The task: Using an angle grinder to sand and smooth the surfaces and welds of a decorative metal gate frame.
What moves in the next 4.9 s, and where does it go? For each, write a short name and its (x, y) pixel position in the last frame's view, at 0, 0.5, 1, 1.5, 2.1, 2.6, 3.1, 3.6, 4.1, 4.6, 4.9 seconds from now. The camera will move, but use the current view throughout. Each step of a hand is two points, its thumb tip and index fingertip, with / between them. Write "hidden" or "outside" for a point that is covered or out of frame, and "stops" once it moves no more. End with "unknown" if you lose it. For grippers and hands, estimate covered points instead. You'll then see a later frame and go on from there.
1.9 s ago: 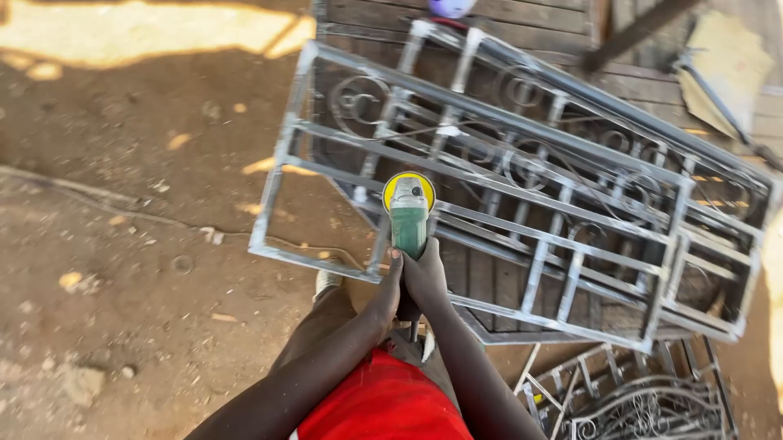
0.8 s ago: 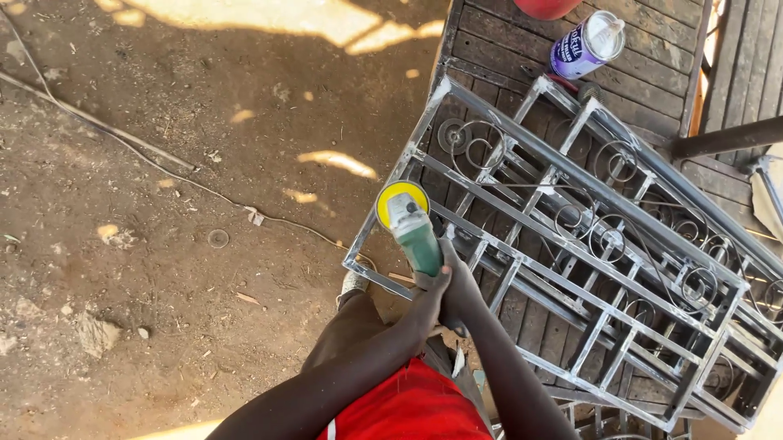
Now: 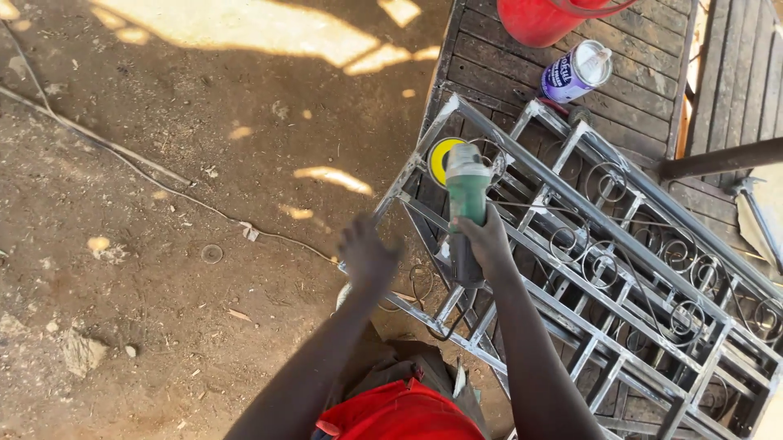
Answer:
green angle grinder with yellow disc: (466, 198) (436, 255) (441, 212) (446, 199) (447, 193) (441, 195) (446, 201) (444, 205) (446, 204) (444, 193) (452, 186)
decorative metal gate frame with scrolls: (551, 287) (556, 310) (560, 306) (562, 308) (561, 307) (555, 310) (556, 310) (558, 311) stops
left hand: (395, 236)/(374, 222) (368, 297)/(362, 306) stops
right hand: (444, 222)/(463, 217) (434, 288)/(441, 263) (437, 240)/(445, 222) (437, 223)/(447, 206) (436, 215)/(449, 208) (432, 221)/(446, 216) (434, 223)/(445, 215) (435, 228)/(440, 219) (436, 226)/(444, 221) (430, 215)/(445, 213) (435, 208)/(451, 206)

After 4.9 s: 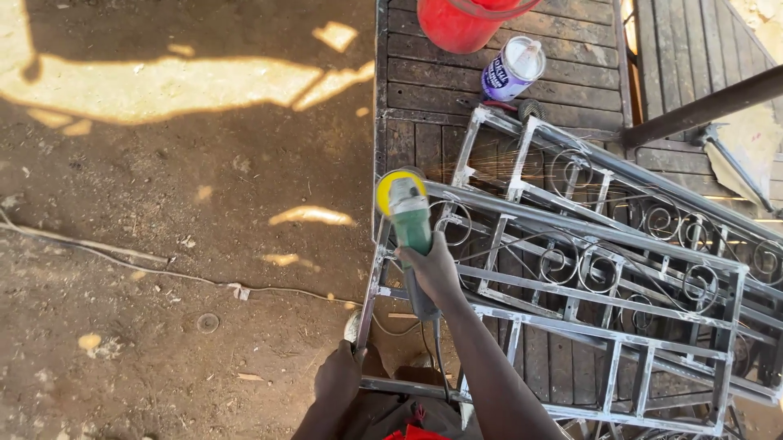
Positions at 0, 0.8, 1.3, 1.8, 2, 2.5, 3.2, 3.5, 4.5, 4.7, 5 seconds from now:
green angle grinder with yellow disc: (411, 226) (423, 253) (431, 231) (431, 262) (415, 284) (415, 297) (465, 338) (560, 378) (559, 363) (575, 360) (618, 411)
decorative metal gate frame with scrolls: (557, 317) (558, 316) (561, 321) (562, 323) (560, 325) (557, 331) (559, 343) (563, 335) (560, 317) (561, 311) (561, 308)
left hand: (363, 349)/(352, 357) (364, 359)/(354, 371) (362, 362)/(357, 369) (362, 364)/(360, 374) (364, 367)/(363, 367) (375, 389)/(374, 358) (378, 360)/(376, 356) (343, 340)/(349, 332) (365, 325)/(359, 331) (384, 320)/(360, 314) (392, 295)/(377, 299)
right hand: (399, 253)/(416, 245) (419, 287)/(435, 270) (427, 261)/(444, 239) (438, 296)/(445, 267) (429, 319)/(429, 288) (422, 327)/(434, 306) (460, 370)/(476, 357) (542, 394)/(551, 391) (535, 367)/(544, 372) (558, 363)/(552, 366) (604, 411)/(591, 410)

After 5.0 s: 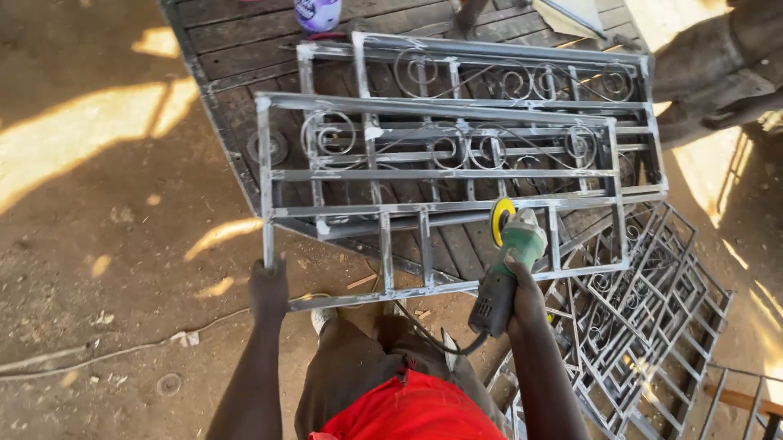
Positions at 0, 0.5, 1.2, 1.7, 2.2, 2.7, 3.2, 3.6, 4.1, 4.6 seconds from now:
green angle grinder with yellow disc: (515, 254) (556, 241) (445, 189) (417, 194) (418, 188) (420, 195) (422, 191) (420, 198) (406, 211) (428, 197)
decorative metal gate frame with scrolls: (450, 196) (451, 156) stops
left hand: (283, 255)/(277, 267) (316, 243)/(313, 253) (455, 216)/(440, 247) (452, 198)/(418, 229) (446, 200)/(419, 228) (446, 200)/(421, 228) (449, 208)/(423, 232) (445, 190)/(432, 242) (446, 222)/(426, 254) (450, 200)/(428, 248)
right hand: (503, 260)/(498, 265) (541, 249)/(540, 257) (433, 213)/(454, 204) (438, 197)/(432, 214) (432, 192)/(429, 208) (448, 205)/(447, 216) (429, 190)/(430, 205) (417, 225)/(427, 222) (417, 245)/(419, 234) (432, 218)/(441, 224)

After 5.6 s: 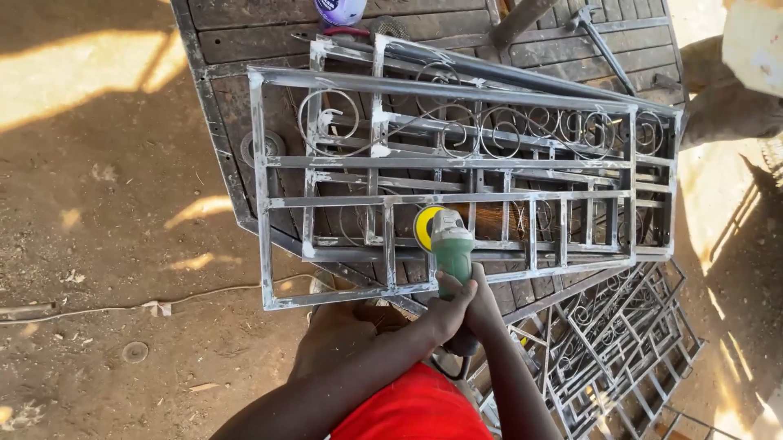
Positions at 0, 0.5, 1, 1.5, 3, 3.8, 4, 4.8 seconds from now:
green angle grinder with yellow disc: (451, 253) (456, 258) (452, 335) (416, 324) (386, 334) (343, 352) (423, 346) (471, 337)
left hand: (477, 281)/(443, 306) (491, 288)/(451, 313) (490, 364)/(479, 392) (458, 343)/(448, 367) (422, 352)/(429, 363) (379, 367)/(365, 356) (459, 373)/(442, 379) (490, 375)/(464, 376)
right hand: (437, 278)/(462, 281) (439, 289)/(462, 288) (452, 366)/(463, 359) (423, 357)/(428, 335) (401, 368)/(411, 348) (349, 388)/(376, 362) (430, 384)/(440, 357) (465, 371)/(478, 341)

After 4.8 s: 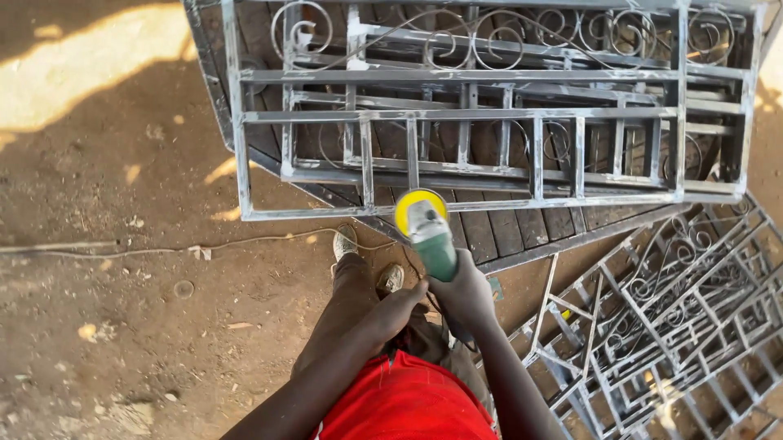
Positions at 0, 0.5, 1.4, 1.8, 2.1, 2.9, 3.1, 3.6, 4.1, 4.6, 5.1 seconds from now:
green angle grinder with yellow disc: (434, 247) (391, 222) (396, 192) (398, 191) (403, 190) (403, 188) (414, 186) (401, 187) (394, 188) (395, 188) (403, 190)
left hand: (438, 275)/(430, 291) (429, 247)/(434, 264) (423, 192)/(436, 212) (428, 193)/(440, 208) (437, 191)/(448, 204) (432, 184)/(444, 197) (444, 186)/(459, 199) (429, 183)/(443, 195) (423, 185)/(441, 195) (424, 187)/(441, 196) (431, 186)/(449, 197)
right hand: (426, 281)/(447, 256) (407, 257)/(412, 227) (424, 204)/(415, 185) (430, 201)/(417, 185) (434, 202)/(417, 185) (442, 197)/(422, 184) (451, 199)/(433, 182) (438, 196)/(416, 179) (426, 196)/(410, 181) (428, 197)/(411, 183) (437, 199)/(422, 186)

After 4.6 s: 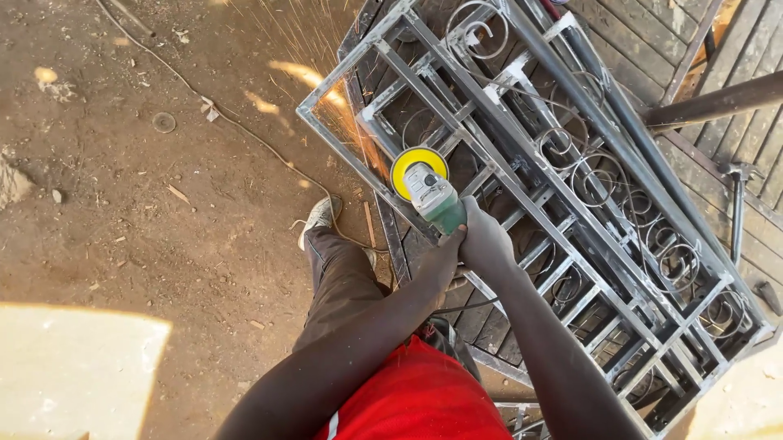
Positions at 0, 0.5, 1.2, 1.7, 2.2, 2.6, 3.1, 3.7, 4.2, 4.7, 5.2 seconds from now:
green angle grinder with yellow disc: (439, 205) (445, 213) (468, 224) (464, 243) (465, 244) (463, 244) (500, 231) (589, 363) (511, 377) outside outside
decorative metal gate frame with scrolls: (516, 202) (516, 202) (516, 202) (516, 202) (516, 202) (516, 202) (516, 202) (535, 185) (493, 186) (496, 201) (499, 195)
left hand: (463, 226)/(461, 245) (471, 230)/(468, 251) (493, 254)/(480, 272) (493, 267)/(479, 285) (491, 269)/(482, 283) (487, 266)/(480, 281) (503, 266)/(485, 281) (474, 300)/(477, 268) (415, 259)/(424, 249) (412, 254)/(417, 244) (420, 266)/(428, 256)
right hand: (463, 235)/(457, 214) (468, 244)/(464, 224) (483, 265)/(484, 242) (481, 278)/(480, 255) (484, 276)/(482, 256) (484, 275)/(481, 251) (496, 265)/(511, 248) (567, 353)/(563, 362) (480, 384)/(497, 394) outside outside

